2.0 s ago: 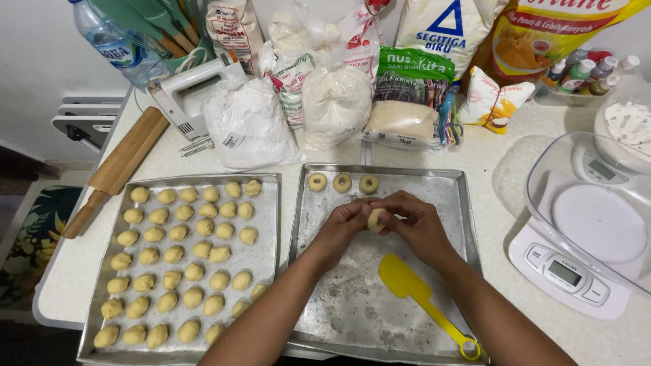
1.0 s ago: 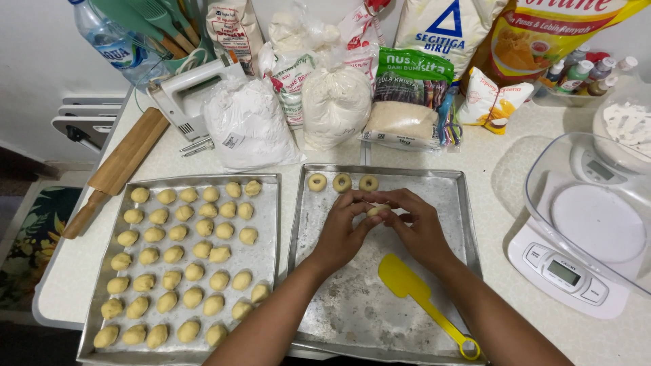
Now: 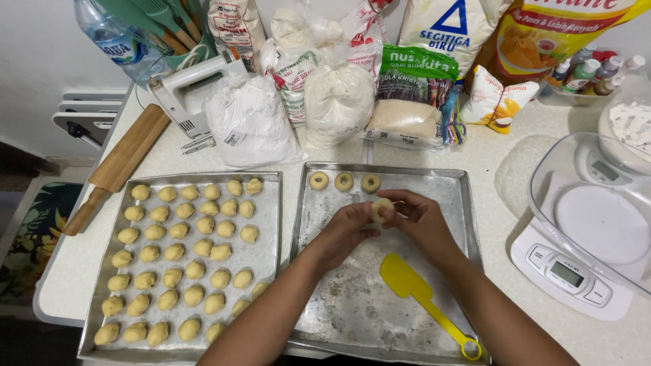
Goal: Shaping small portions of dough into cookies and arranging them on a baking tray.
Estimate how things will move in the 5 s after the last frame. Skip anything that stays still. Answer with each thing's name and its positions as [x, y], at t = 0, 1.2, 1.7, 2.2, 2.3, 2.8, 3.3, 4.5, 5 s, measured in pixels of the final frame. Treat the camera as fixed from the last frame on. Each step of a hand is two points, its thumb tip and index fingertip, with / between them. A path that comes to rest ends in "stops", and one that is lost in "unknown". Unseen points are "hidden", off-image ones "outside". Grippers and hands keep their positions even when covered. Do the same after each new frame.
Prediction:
pale yellow dough ring: [382, 210] [386, 215] [382, 212] [385, 208] [384, 206] [381, 205] [377, 210] [378, 218] [373, 220]
left hand: [373, 202]/[389, 212] [377, 207]/[385, 224] [378, 206]/[392, 210] [380, 213]/[394, 206] [387, 221]/[397, 208] [365, 196]/[391, 211] [372, 202]/[392, 206] [371, 202]/[391, 213] [371, 195]/[388, 217]
right hand: [381, 210]/[377, 194] [380, 212]/[375, 223] [387, 205]/[366, 206] [397, 202]/[385, 202] [395, 202]/[383, 203] [389, 205]/[381, 202] [387, 210]/[376, 207] stops

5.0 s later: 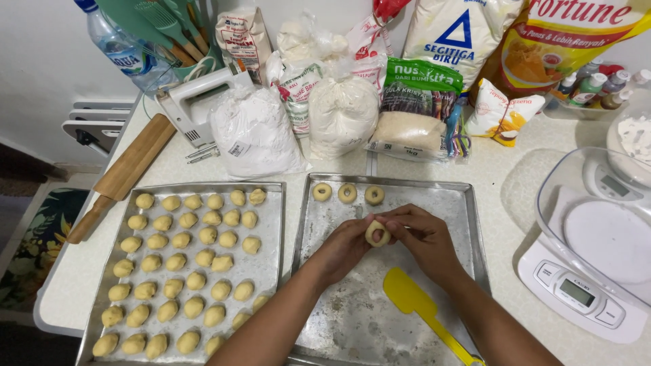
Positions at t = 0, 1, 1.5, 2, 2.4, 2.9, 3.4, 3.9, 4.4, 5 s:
pale yellow dough ring: [377, 234] [387, 222] [379, 227] [376, 231] [376, 234] [380, 236] [379, 240] [382, 229] [380, 224] [390, 215]
left hand: [375, 209]/[392, 231] [376, 216]/[392, 228] [372, 212]/[388, 228] [372, 209]/[387, 227] [376, 210]/[387, 232] [380, 206]/[393, 242] [377, 212]/[381, 244] [379, 214]/[381, 237] [373, 209]/[384, 231] [393, 230]/[390, 218]
right hand: [389, 223]/[378, 216] [390, 220]/[378, 222] [382, 225]/[377, 212] [383, 227]/[375, 214] [387, 220]/[376, 217] [392, 214]/[384, 210] [390, 223]/[393, 203] [389, 217]/[386, 208] [383, 221]/[377, 218] [394, 214]/[391, 212]

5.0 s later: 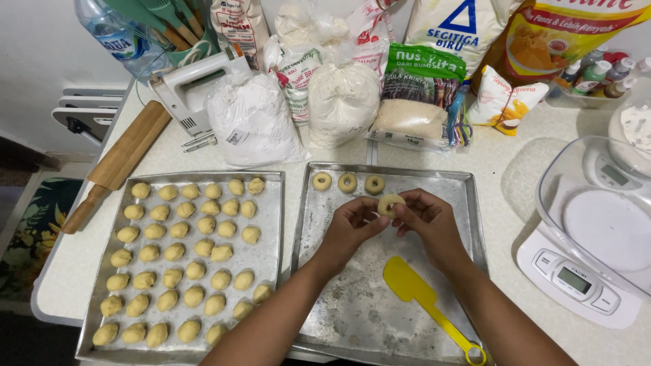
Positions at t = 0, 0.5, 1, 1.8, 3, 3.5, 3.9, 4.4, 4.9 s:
pale yellow dough ring: [391, 205] [412, 186] [404, 187] stops
small pale yellow dough piece: [250, 234] [250, 234] [250, 234] [250, 234] [393, 202] [388, 206] [385, 209] [385, 203] [389, 199]
left hand: [394, 220]/[391, 208] [372, 219]/[373, 201] [370, 229]/[374, 211] [212, 198]/[209, 188] [388, 203]/[389, 193] [382, 202]/[382, 198] [382, 204]/[382, 205] [380, 196]/[382, 192] [383, 201]/[383, 194]
right hand: [396, 204]/[391, 202] [411, 188]/[416, 183] [421, 192]/[418, 180] [413, 199]/[404, 178] [390, 211]/[391, 194] [392, 212]/[394, 195] [395, 210]/[391, 195] [385, 213]/[388, 190] [389, 203]/[391, 182]

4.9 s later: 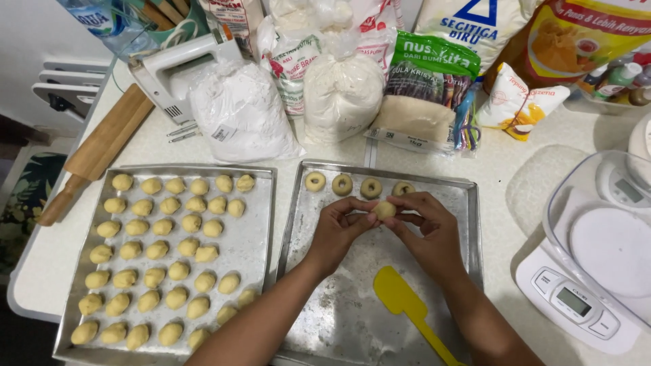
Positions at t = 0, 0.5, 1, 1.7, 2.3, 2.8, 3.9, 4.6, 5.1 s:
left hand: [378, 215]/[378, 206] [381, 218]/[375, 215] [383, 220]/[381, 203] [379, 220]/[373, 219] [387, 212]/[383, 195] [399, 222]/[392, 213] [387, 222]/[390, 222] [389, 220]/[389, 222] [390, 218]/[395, 219]
right hand: [384, 219]/[388, 195] [392, 226]/[391, 205] [394, 221]/[388, 203] [383, 227]/[382, 211] [392, 214]/[390, 197] [393, 217]/[401, 206] [385, 224]/[406, 196] [403, 209]/[417, 187] [406, 206]/[413, 188]

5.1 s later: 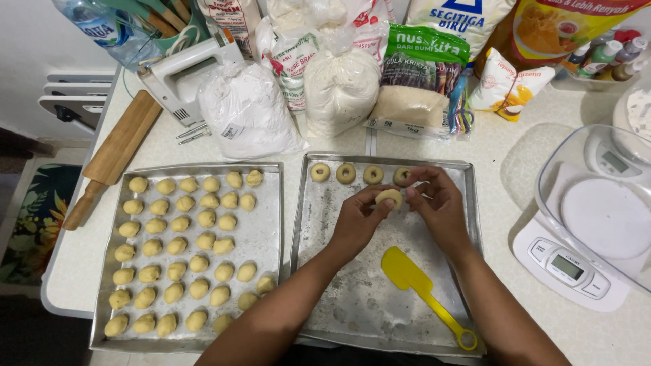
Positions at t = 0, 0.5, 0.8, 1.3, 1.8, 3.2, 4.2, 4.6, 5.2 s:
left hand: [392, 200]/[397, 200] [393, 200]/[392, 204] [397, 203]/[398, 207] [391, 202]/[395, 210] [386, 196]/[399, 210] [388, 197]/[383, 189] [383, 194]/[381, 192] [390, 207]/[387, 205] [390, 201]/[382, 198]
right hand: [407, 188]/[412, 171] [389, 204]/[385, 199] [394, 199]/[390, 203] [389, 205]/[387, 214] [392, 198]/[381, 209] [396, 196]/[392, 192] [394, 195]/[383, 202] [391, 199]/[388, 190] [392, 197]/[390, 189]

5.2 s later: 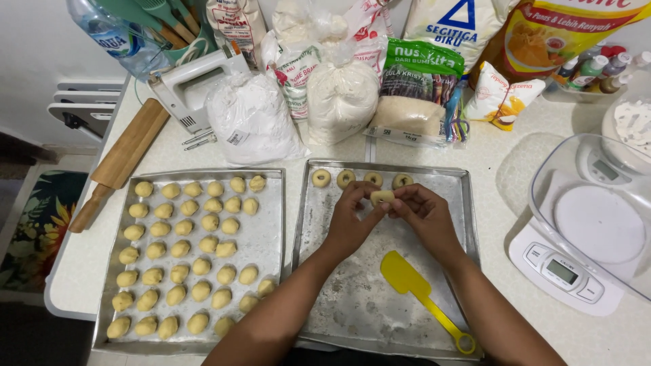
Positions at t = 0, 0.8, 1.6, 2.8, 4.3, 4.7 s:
small pale yellow dough piece: [382, 198] [389, 204] [394, 211] [393, 206] [396, 215] [394, 220]
left hand: [389, 204]/[382, 201] [390, 207]/[384, 206] [392, 204]/[398, 213] [388, 208]/[402, 203] [379, 198]/[408, 201] [379, 200]/[407, 200]
right hand: [392, 200]/[389, 193] [394, 201]/[388, 199] [395, 194]/[389, 212] [402, 208]/[392, 207] [412, 209]/[400, 223] [410, 211]/[400, 232]

